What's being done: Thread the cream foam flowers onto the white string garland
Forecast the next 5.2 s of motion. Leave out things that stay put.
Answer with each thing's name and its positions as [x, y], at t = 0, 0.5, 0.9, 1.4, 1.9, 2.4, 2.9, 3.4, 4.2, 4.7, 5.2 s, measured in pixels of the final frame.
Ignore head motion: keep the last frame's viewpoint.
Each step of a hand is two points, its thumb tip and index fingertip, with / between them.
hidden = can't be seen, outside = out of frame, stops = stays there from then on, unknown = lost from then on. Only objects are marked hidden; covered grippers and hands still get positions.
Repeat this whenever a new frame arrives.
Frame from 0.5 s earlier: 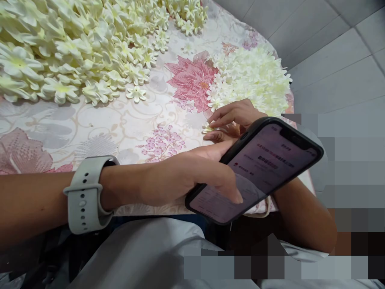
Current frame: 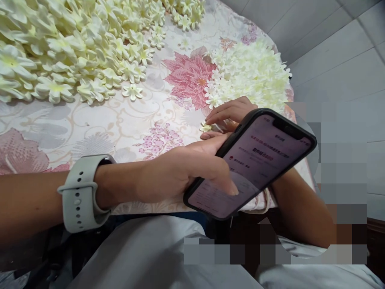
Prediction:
black smartphone: [250, 165] [247, 154] [235, 154] [237, 156] [237, 158] [236, 153] [229, 117] [226, 116] [231, 114] stops
left hand: [234, 189]/[283, 156] [235, 203]/[253, 153] [243, 208]/[252, 144] [248, 210]/[244, 149] [241, 215]/[255, 141] [238, 206]/[250, 137] [233, 171]/[244, 98] [225, 165]/[227, 108] [228, 159]/[230, 102] [223, 160]/[226, 104] [242, 157]/[264, 86]
right hand: [206, 127]/[204, 124] [215, 118]/[216, 116] [253, 107]/[246, 107] [246, 111]/[246, 117] [255, 101]/[249, 115] [253, 103]/[249, 112] [235, 172]/[224, 104] [232, 136]/[223, 107] [240, 134]/[228, 109] [219, 155]/[227, 111] [234, 155]/[226, 109]

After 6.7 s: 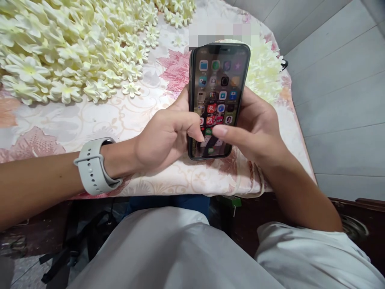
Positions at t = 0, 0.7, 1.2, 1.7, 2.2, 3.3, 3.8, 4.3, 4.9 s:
black smartphone: [217, 102] [225, 110] [219, 106] [220, 104] [231, 132] [236, 127] [236, 115] stops
left hand: [207, 140]/[227, 79] [218, 123]/[228, 97] [215, 128]/[220, 95] [229, 153]/[224, 106] [227, 164]/[243, 134] [224, 185]/[246, 126] [214, 170]/[240, 116] [216, 168]/[243, 107] [218, 169]/[245, 109]
right hand: [209, 130]/[214, 97] [243, 103]/[222, 104] [219, 135]/[219, 92] [218, 142]/[219, 89] [240, 90]/[243, 96] [254, 80]/[254, 90] [237, 117]/[257, 64] [234, 119]/[255, 67] [241, 115]/[255, 64]

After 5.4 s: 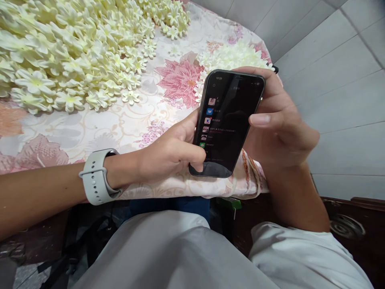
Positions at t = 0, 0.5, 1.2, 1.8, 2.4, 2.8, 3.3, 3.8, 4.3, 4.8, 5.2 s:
black smartphone: [225, 124] [224, 123] [224, 123] [219, 102] [219, 105] [222, 108] [222, 111] [223, 120] [222, 122] [218, 114] [243, 149]
left hand: [209, 171]/[231, 120] [207, 167]/[227, 121] [206, 166]/[223, 122] [202, 143]/[222, 100] [196, 146]/[231, 93] [205, 151]/[220, 110] [206, 156]/[223, 112] [225, 136]/[241, 111] [223, 93]/[251, 105] [205, 105]/[229, 113] [246, 150]/[246, 152]
right hand: [245, 124]/[239, 77] [227, 126]/[239, 77] [241, 126]/[232, 84] [229, 160]/[213, 82] [217, 163]/[215, 91] [231, 129]/[221, 94] [231, 119]/[222, 99] [238, 95]/[223, 113] [242, 92]/[227, 111] [223, 127]/[214, 91] [209, 207]/[238, 124]

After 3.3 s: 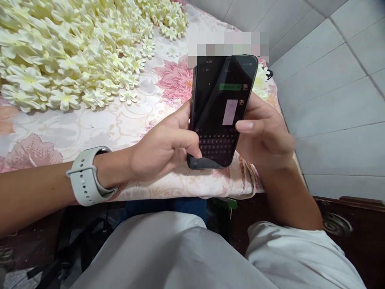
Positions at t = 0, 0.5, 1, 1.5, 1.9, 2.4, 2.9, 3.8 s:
black smartphone: [220, 112] [220, 122] [219, 123] [215, 115] [235, 147] [292, 159] [288, 157] [288, 157]
cream foam flower: hidden hidden hidden hidden hidden [217, 132] [200, 118] [187, 85]
left hand: [204, 157]/[221, 113] [222, 137]/[238, 113] [221, 95]/[248, 107] [203, 106]/[227, 115] [243, 151]/[242, 153] [232, 122]/[238, 110] [201, 127]/[203, 123] [211, 82]/[185, 79]
right hand: [228, 120]/[220, 101] [235, 97]/[221, 114] [239, 94]/[224, 112] [221, 128]/[211, 93] [206, 207]/[235, 126] [275, 174]/[293, 156] [256, 154]/[293, 120] [175, 67]/[194, 86]

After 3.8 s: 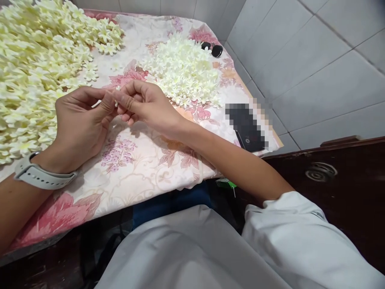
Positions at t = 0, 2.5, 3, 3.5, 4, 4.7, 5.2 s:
cream foam flower: [115, 103] [117, 98] [114, 99] [118, 100] [118, 100] [118, 99] [110, 117]
right hand: [97, 93]/[123, 101] [101, 95]/[123, 105] [93, 96]/[118, 97] [96, 108]/[127, 102] [97, 90]/[132, 102] [97, 116]/[122, 106] [93, 136]/[125, 129]

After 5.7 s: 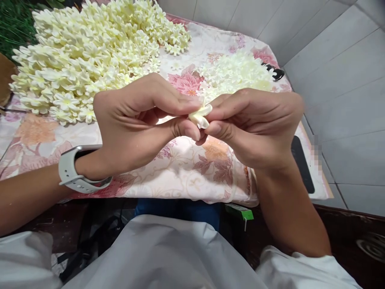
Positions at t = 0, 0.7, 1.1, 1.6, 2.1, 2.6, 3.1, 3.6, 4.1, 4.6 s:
cream foam flower: [200, 116] [201, 120] [201, 122] [201, 121] [201, 124] [199, 122] [199, 122] [196, 116] [199, 114] [208, 97]
left hand: [211, 136]/[217, 109] [230, 166]/[204, 125] [208, 142]/[209, 120] [205, 146]/[212, 117] [205, 147]/[206, 123] [202, 142]/[204, 120] [203, 145]/[203, 121] [225, 157]/[222, 113] [202, 129]/[205, 123] [257, 183]/[232, 137]
right hand: [197, 132]/[211, 134] [192, 136]/[209, 129] [194, 141]/[209, 129] [194, 143]/[208, 130] [191, 148]/[210, 136] [198, 152]/[203, 128] [193, 145]/[200, 128] [192, 137]/[197, 121] [200, 139]/[205, 120] [179, 107]/[194, 120]

